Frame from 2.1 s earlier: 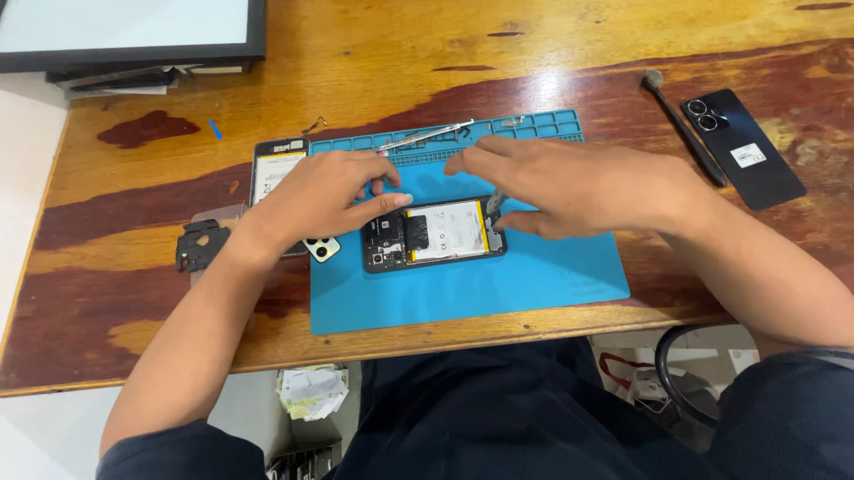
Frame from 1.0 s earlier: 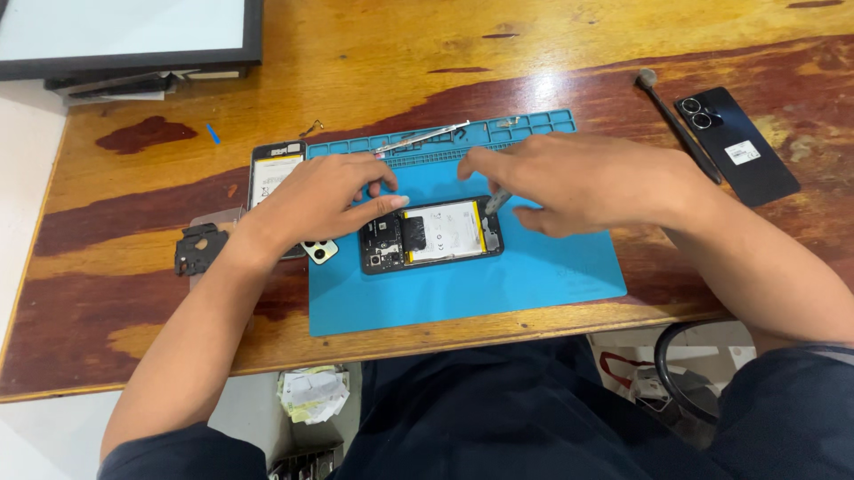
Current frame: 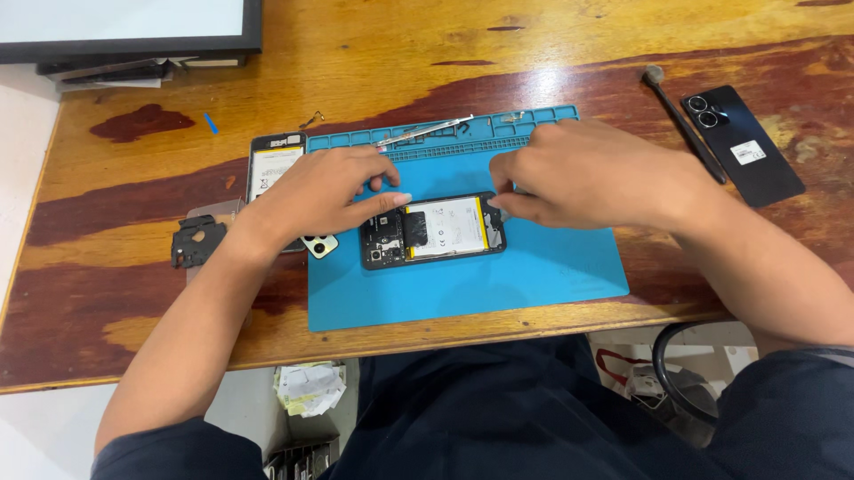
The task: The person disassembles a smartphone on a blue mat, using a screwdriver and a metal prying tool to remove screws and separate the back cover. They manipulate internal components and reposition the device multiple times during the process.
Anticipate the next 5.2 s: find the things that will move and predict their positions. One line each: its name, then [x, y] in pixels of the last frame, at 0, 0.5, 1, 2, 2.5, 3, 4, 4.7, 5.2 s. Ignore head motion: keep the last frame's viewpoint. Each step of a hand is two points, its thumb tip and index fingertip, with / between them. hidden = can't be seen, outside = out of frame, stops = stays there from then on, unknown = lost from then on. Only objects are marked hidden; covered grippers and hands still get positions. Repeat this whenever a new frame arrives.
gray precision screwdriver: [507, 209] [505, 207] [507, 206] [509, 206] [506, 212] [517, 225] [511, 233] stops
right hand: [501, 207]/[504, 190] [505, 201]/[500, 186] [506, 198]/[506, 180] [503, 233]/[460, 198] [507, 209]/[499, 192] [535, 221]/[509, 215] [514, 241]/[512, 200] [511, 243]/[463, 210] [527, 230]/[515, 199]

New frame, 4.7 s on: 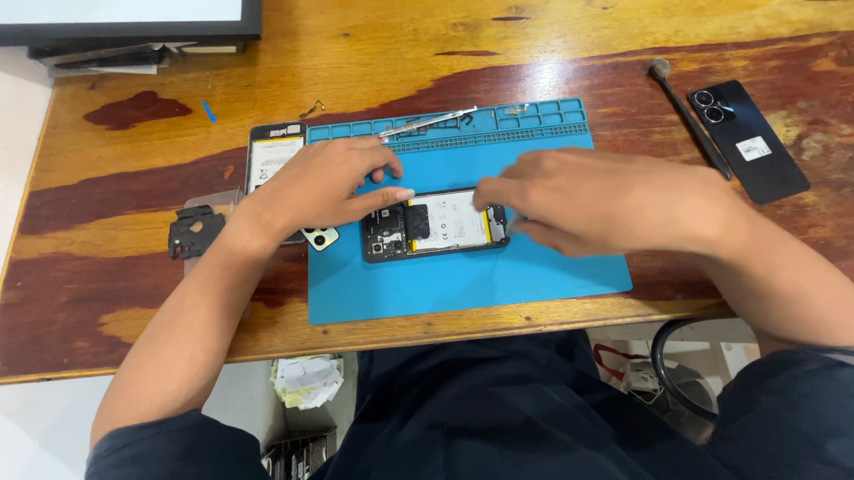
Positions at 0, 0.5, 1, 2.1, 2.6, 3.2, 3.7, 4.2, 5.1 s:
left hand: [406, 200]/[395, 180] [405, 200]/[393, 178] [407, 200]/[394, 180] [408, 201]/[394, 181] [407, 200]/[394, 181] [405, 201]/[393, 180] [405, 200]/[392, 180] [404, 197]/[392, 179] [365, 276]/[374, 197]
right hand: [513, 237]/[465, 203] [529, 224]/[516, 193] [513, 233]/[499, 225] [507, 240]/[517, 219] [501, 228]/[517, 216] [509, 235]/[469, 200] [525, 239]/[472, 196] [527, 255]/[479, 200] [538, 242]/[485, 193]

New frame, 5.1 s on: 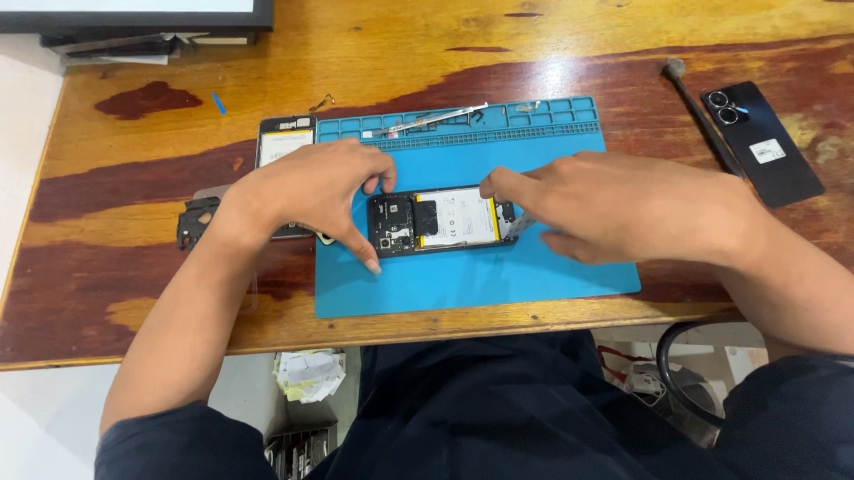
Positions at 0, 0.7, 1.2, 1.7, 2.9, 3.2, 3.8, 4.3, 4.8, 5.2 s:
opened smartphone with exposed battery: [443, 221] [455, 218] [490, 222] stops
gray precision screwdriver: [522, 225] [530, 220] [477, 164] [426, 180] [416, 182] [417, 182] [420, 182] stops
left hand: [371, 271]/[381, 192] [391, 266]/[393, 188] [431, 266]/[436, 191] [419, 252]/[417, 185] [414, 251]/[405, 186] [414, 253]/[409, 184] stops
right hand: [546, 241]/[494, 190] [531, 235]/[532, 200] [481, 183]/[471, 165] [429, 189]/[411, 179] [410, 190]/[439, 172] [408, 188]/[439, 172] [409, 186]/[437, 171] [409, 165]/[445, 160] [404, 168]/[428, 168] [405, 171]/[427, 175]

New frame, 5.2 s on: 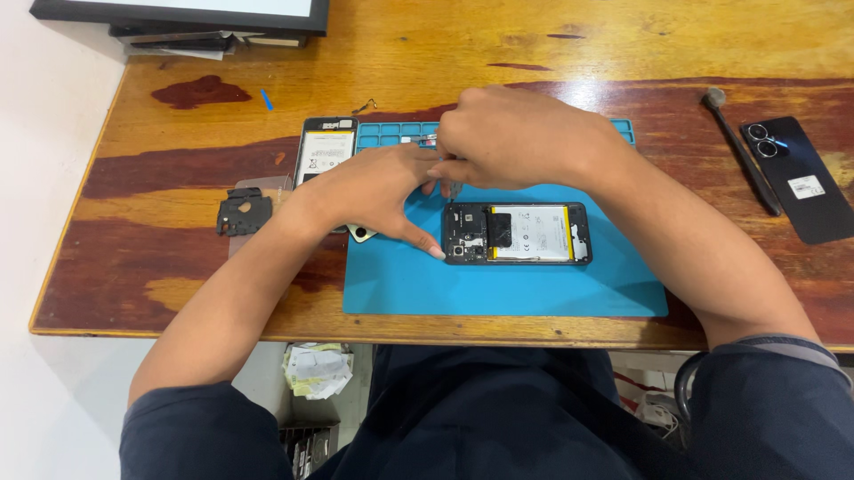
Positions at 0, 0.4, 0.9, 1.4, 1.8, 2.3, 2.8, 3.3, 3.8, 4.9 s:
gray precision screwdriver: [452, 185] [453, 186] [453, 186] [453, 186] [451, 192] [453, 187] [454, 188] [453, 174] [454, 187] [457, 213]
left hand: [437, 258]/[443, 193] [438, 258]/[444, 193] [437, 258]/[443, 193] [435, 257]/[443, 194] [435, 256]/[447, 184] [436, 258]/[445, 187] [435, 252]/[438, 183] [458, 197]/[462, 179] [430, 229]/[441, 185] [446, 244]/[447, 226]
right hand: [437, 177]/[457, 184] [437, 177]/[456, 182] [438, 177]/[466, 177] [436, 178]/[462, 176] [442, 189]/[464, 171] [458, 204]/[436, 149] [453, 207]/[438, 145] [458, 177]/[466, 150] [458, 174]/[454, 160] [460, 207]/[448, 200]

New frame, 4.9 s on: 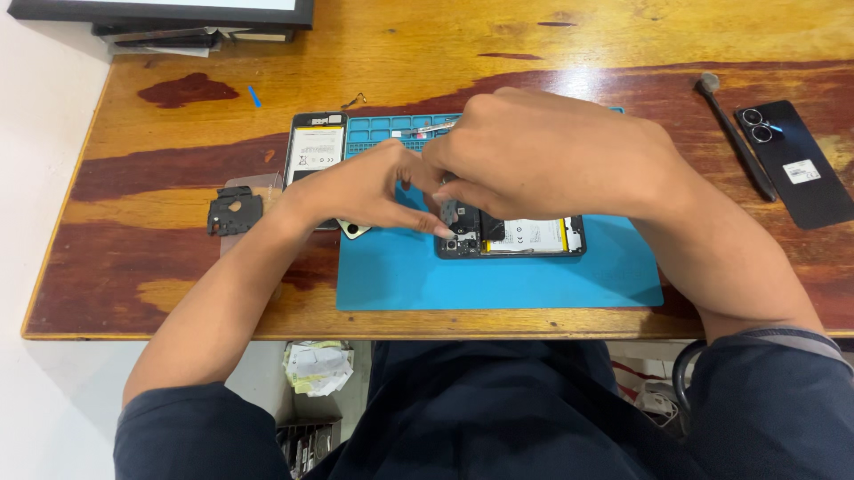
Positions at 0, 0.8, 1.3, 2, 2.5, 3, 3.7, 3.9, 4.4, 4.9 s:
gray precision screwdriver: [450, 207] [447, 204] [442, 213] hidden hidden hidden hidden hidden [444, 222] [445, 224]
left hand: [440, 238]/[442, 220] [441, 233]/[437, 211] [439, 241]/[414, 218] [415, 238]/[410, 204] [419, 242]/[404, 202] [417, 244]/[395, 204] [415, 243]/[396, 206] [416, 243]/[396, 207] [420, 242]/[412, 199] [422, 242]/[417, 202]
right hand: [453, 200]/[441, 194] [444, 190]/[446, 175] [429, 203]/[420, 177] [474, 226]/[466, 218] [441, 221]/[469, 207] [441, 220]/[465, 204] [446, 215]/[454, 208] [423, 205]/[417, 195] [460, 230]/[413, 200] [458, 244]/[421, 185]

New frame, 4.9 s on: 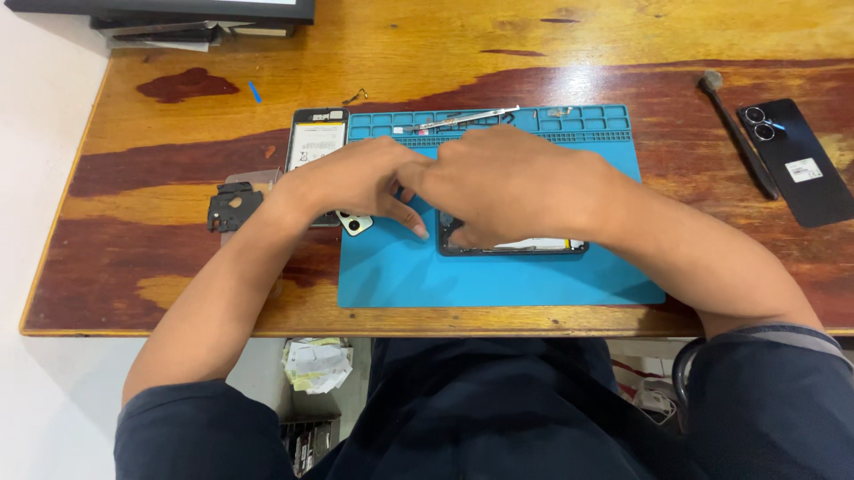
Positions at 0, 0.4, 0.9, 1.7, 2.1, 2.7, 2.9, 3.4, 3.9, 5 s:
left hand: [423, 239]/[418, 199] [418, 239]/[406, 198] [419, 239]/[413, 198] [424, 239]/[415, 200] [419, 236]/[412, 197] [412, 216]/[424, 189] [415, 236]/[435, 192] [417, 235]/[404, 194] [423, 239]/[432, 196] [423, 240]/[427, 199]
right hand: [459, 241]/[422, 182] [460, 211]/[447, 195] [459, 206]/[435, 185] [460, 236]/[472, 215] [426, 232]/[463, 215] [438, 225]/[444, 215] [442, 250]/[444, 222] [434, 237]/[426, 206] [448, 229]/[430, 205] [453, 250]/[487, 226]

